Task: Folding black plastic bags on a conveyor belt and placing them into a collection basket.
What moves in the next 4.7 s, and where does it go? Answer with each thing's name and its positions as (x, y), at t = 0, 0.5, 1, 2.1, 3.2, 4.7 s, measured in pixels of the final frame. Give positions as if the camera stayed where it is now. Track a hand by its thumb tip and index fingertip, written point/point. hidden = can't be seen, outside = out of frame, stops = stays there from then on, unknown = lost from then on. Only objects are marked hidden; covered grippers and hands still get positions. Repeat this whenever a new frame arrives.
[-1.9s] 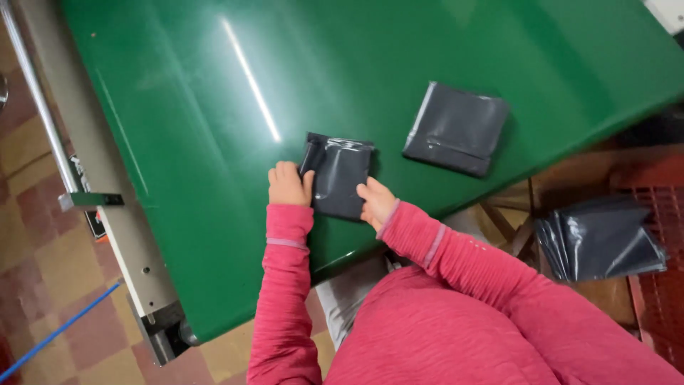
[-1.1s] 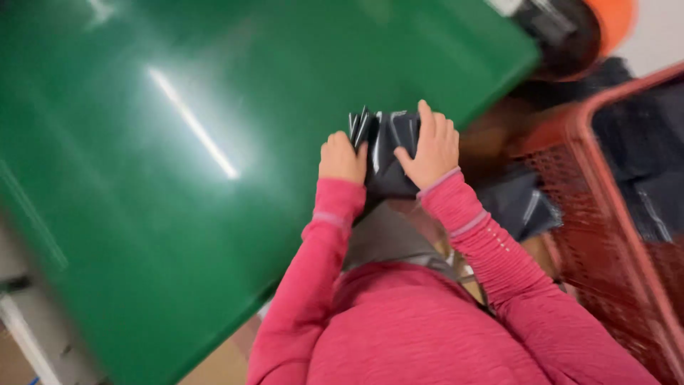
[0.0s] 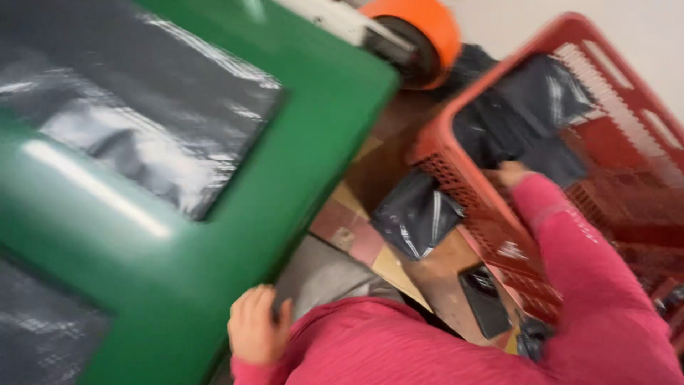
black plastic bag: (134, 107) (196, 171) (216, 208) (212, 185) (266, 184) (289, 164)
black plastic bag: (45, 326) (45, 326) (45, 326) (45, 326) (45, 326) (105, 359)
left hand: (289, 297)/(274, 284) (279, 282)/(270, 271) (124, 263)/(124, 259) (100, 214)/(142, 179) (205, 193)/(228, 206) outside
right hand: (489, 170)/(495, 173) (337, 235)/(315, 207) (244, 165)/(235, 151) (198, 142)/(185, 139) (286, 224)/(280, 223) outside

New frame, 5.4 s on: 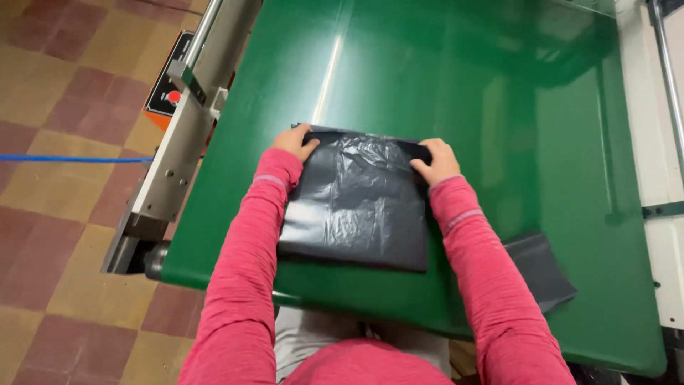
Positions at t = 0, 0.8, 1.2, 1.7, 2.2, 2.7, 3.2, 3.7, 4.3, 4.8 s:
black plastic bag: (538, 273) (538, 273) (538, 273) (538, 273) (538, 273) (553, 279) (546, 274) outside outside outside
black plastic bag: (356, 199) (348, 222) (356, 228) (383, 242) (398, 245) (588, 290) (575, 284) outside outside outside
left hand: (318, 141)/(310, 131) (255, 183)/(298, 185) (307, 268)/(316, 252) (352, 226)/(353, 245) (403, 232)/(389, 223) (588, 270)/(575, 258) (583, 277)/(574, 245) outside outside outside/(553, 380)
right hand: (414, 161)/(421, 146) (405, 249)/(401, 240) (379, 278)/(375, 257) (371, 298)/(368, 293) (419, 272)/(413, 260) (633, 318)/outside (615, 309)/(675, 312) outside outside outside

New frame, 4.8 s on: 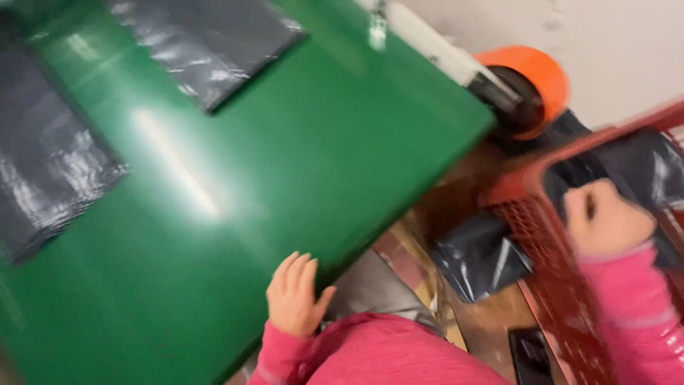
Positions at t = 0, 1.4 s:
black plastic bag: (208, 41) (265, 190)
left hand: (328, 285)/(310, 259) (191, 178)/(197, 170)
right hand: (557, 202)/(569, 211) (301, 119)/(299, 106)

